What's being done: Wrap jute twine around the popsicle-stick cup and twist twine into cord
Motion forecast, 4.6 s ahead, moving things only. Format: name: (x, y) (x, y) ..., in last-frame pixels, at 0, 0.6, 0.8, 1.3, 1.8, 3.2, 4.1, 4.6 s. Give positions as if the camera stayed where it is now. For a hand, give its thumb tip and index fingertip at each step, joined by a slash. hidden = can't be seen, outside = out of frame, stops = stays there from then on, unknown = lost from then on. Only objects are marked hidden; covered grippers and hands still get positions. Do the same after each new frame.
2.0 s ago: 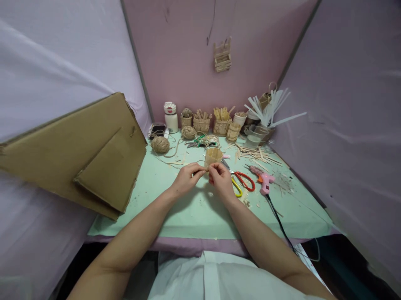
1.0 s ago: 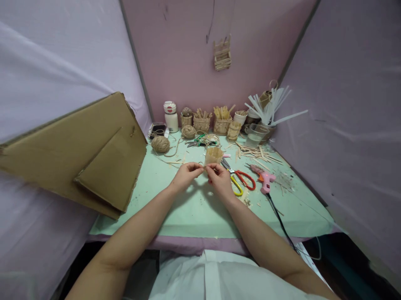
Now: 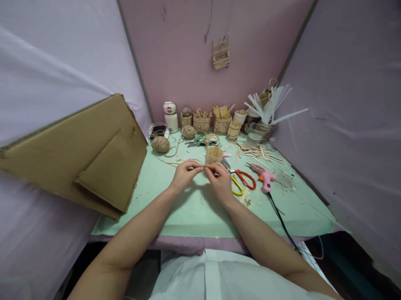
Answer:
left hand: (204, 168)/(204, 169) (205, 168)/(204, 170) (205, 168)/(204, 168) (202, 170)/(205, 170) (204, 167)/(201, 165) (206, 176)/(202, 173) (203, 168)/(201, 165) (205, 171)/(205, 162)
right hand: (207, 168)/(204, 168) (208, 169)/(207, 173) (207, 169)/(207, 171) (210, 165)/(210, 168) (215, 161)/(214, 165) (209, 166)/(209, 171) (206, 170)/(204, 169) (209, 165)/(208, 166)

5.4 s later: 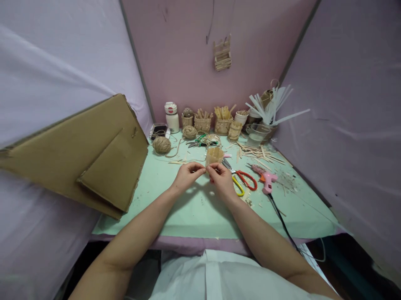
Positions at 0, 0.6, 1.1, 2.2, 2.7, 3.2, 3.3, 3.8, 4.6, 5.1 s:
short piece of jute twine: (206, 167) (206, 167) (205, 167) (205, 166) (209, 168) (208, 160) (206, 159) (206, 168) stops
right hand: (207, 166)/(208, 168) (208, 166)/(206, 167) (206, 167)/(204, 170) (208, 169)/(205, 170) (214, 164)/(212, 167) (218, 160)/(213, 160) (214, 163)/(210, 160) (209, 167)/(207, 169) (208, 171)/(205, 167) (209, 166)/(211, 169)

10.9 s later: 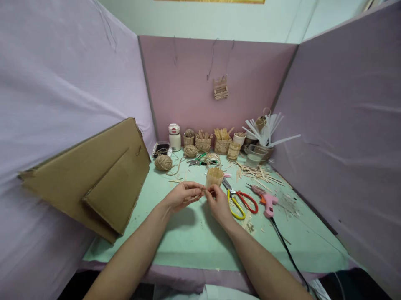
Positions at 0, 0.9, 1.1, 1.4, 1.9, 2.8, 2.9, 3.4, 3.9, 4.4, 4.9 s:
left hand: (203, 191)/(204, 188) (202, 186)/(204, 178) (203, 188)/(206, 180) (206, 190)/(207, 179) (207, 193)/(208, 180) (205, 196)/(205, 189) (206, 198)/(206, 187) (203, 189)/(202, 189) (206, 192)/(203, 193) (205, 193)/(205, 192) (205, 188)/(204, 188)
right hand: (205, 190)/(206, 194) (209, 190)/(207, 186) (208, 190)/(203, 186) (209, 185)/(207, 189) (209, 184)/(210, 190) (207, 186)/(207, 191) (207, 186)/(207, 191) (208, 186)/(207, 190) (206, 188)/(204, 190) (206, 187)/(204, 191) (208, 188)/(206, 188)

